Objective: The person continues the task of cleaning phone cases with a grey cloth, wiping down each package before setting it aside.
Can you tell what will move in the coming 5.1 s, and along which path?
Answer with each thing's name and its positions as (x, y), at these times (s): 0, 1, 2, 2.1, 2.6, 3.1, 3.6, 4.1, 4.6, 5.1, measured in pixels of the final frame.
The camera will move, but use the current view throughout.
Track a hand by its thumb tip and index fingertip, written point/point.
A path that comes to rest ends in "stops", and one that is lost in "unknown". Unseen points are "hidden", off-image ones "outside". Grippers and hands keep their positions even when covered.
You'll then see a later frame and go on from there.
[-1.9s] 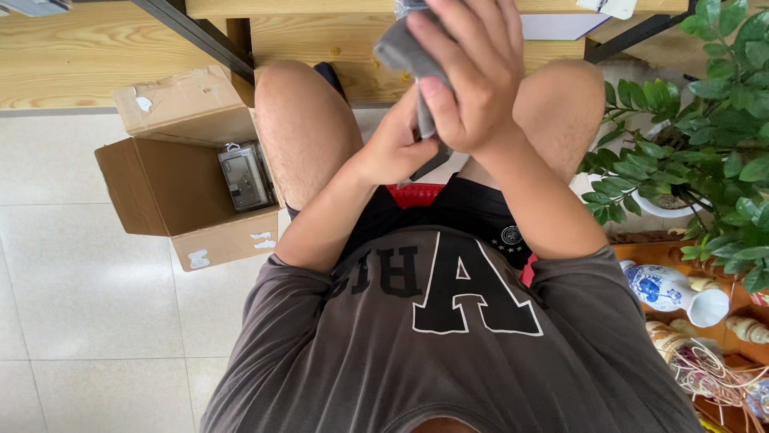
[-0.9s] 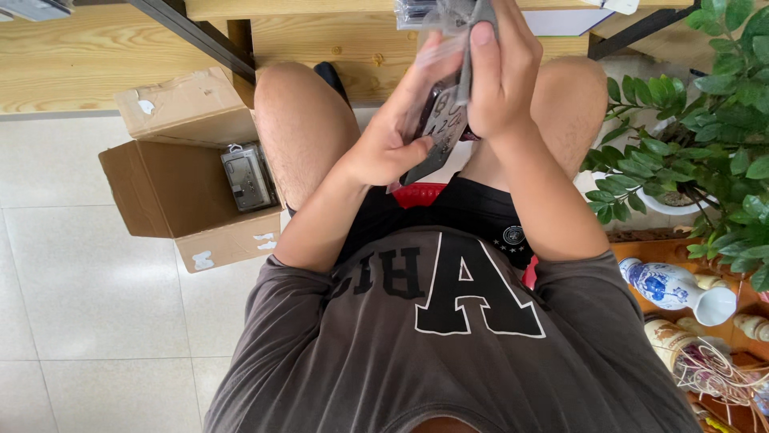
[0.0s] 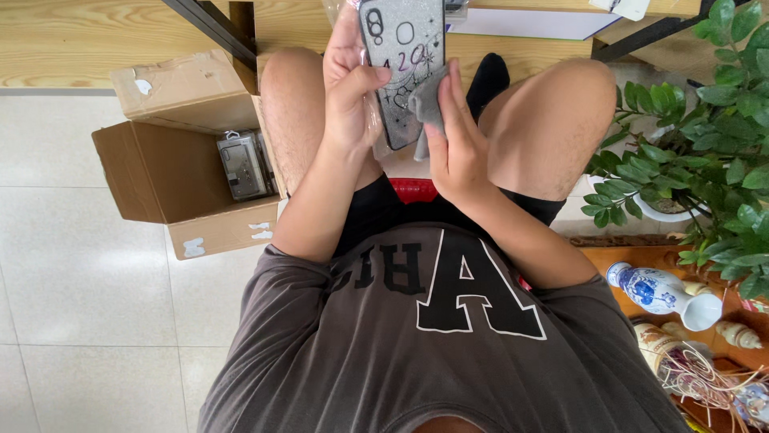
grey cloth: (428, 106) (493, 71) (474, 84) (499, 69) (515, 63) (484, 40) (440, 112) (569, 60) (565, 65) (401, 119)
bagged black-rimmed glitter phone case: (404, 66) (415, 31) (418, 29) (429, 38) (448, 105) (441, 78) (390, 52) (413, 57) (434, 52) (453, 33)
left hand: (394, 77)/outside (406, 54)/(388, 75) (418, 66)/(418, 72) (441, 88)/(437, 62) (434, 108)/(443, 70) (451, 86)/(443, 58) (388, 43)/(360, 3) (397, 66)/(413, 78) (433, 70)/(438, 93) (335, 55)/(411, 5)
right hand: (435, 125)/(447, 87) (507, 80)/(535, 34) (484, 78)/(484, 51) (514, 57)/(512, 34) (523, 60)/(512, 19) (486, 61)/(510, 10) (446, 123)/(452, 87) (637, 66)/(605, 20) (595, 88)/(595, 48) (398, 185)/(363, 123)

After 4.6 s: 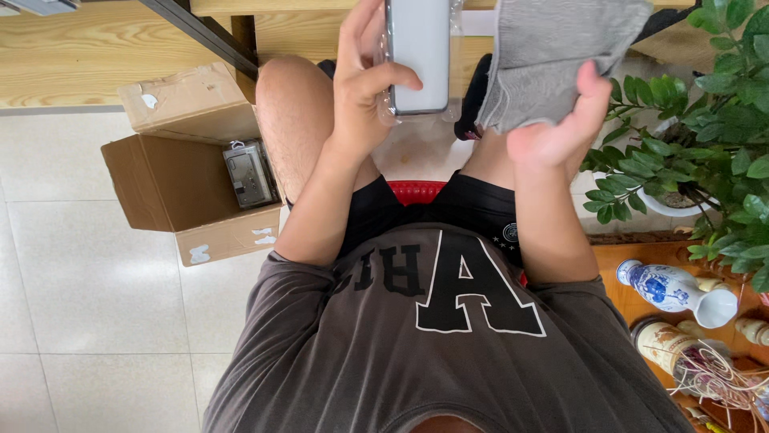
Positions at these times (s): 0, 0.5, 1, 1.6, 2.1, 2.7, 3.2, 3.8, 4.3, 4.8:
grey cloth: (553, 58) (387, 118) (435, 57) (401, 70) (492, 44) (390, 139) (448, 28) (391, 66) (475, 12) (392, 68)
bagged black-rimmed glitter phone case: (419, 51) (440, 32) (405, 86) (486, 25) (438, 67) (413, 56) (417, 118) (413, 175) (433, 119) (406, 173)
left hand: (420, 68)/(426, 91) (325, 58)/(399, 7) (391, 97)/(419, 14) (356, 105)/(415, 69) (403, 121)/(411, 24) (353, 62)/(414, 43) (398, 104)/(422, 60) (388, 106)/(417, 111) (427, 135)/(428, 43) (399, 121)/(413, 117)
right hand: (584, 79)/(582, 40) (390, 182)/(355, 124) (440, 101)/(434, 22) (398, 103)/(381, 40) (519, 1)/outside (382, 187)/(347, 143) (451, 47)/outside (395, 122)/(371, 39) (501, 21)/(480, 14) (395, 126)/(356, 61)

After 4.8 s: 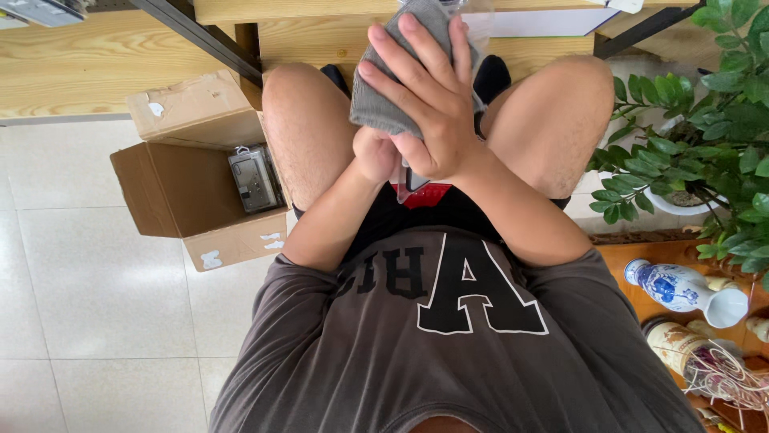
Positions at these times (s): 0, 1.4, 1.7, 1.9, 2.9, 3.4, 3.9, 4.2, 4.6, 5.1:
grey cloth: (396, 78) outside outside stops
bagged black-rimmed glitter phone case: (411, 178) (400, 83) (406, 82) (409, 76) outside outside outside outside (430, 19) hidden
stack of bagged phone cases: (414, 17) (414, 17) (414, 17) (414, 17) (414, 17) outside outside outside (450, 39) outside
left hand: (403, 126)/(417, 122) (379, 73)/(377, 17) (374, 63)/(375, 8) (371, 55)/(361, 0) outside outside outside outside outside/(429, 7) (332, 60)/(377, 26)
right hand: (401, 134)/(361, 70) outside (511, 9)/(493, 8) (452, 91)/(433, 72) (427, 30)/outside outside outside outside (451, 9)/(455, 28) (429, 113)/(455, 21)

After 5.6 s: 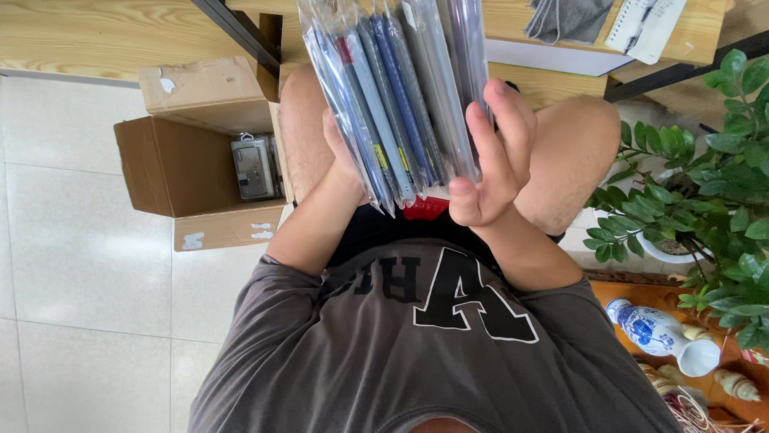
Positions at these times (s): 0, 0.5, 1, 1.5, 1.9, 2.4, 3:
stack of bagged phone cases: (399, 96) (410, 105) (384, 108) (396, 104) stops
left hand: (333, 117)/(398, 96) (344, 115)/(391, 95) (346, 116)/(394, 99) (342, 112)/(388, 99) (347, 112)/(394, 98) (350, 108)/(397, 92) (355, 108)/(400, 89)
right hand: (463, 191)/(473, 116) (483, 143)/(469, 125) (459, 151)/(452, 130) (473, 135)/(436, 134) (433, 165)/(444, 132) (441, 154)/(435, 128) (430, 162)/(441, 120)

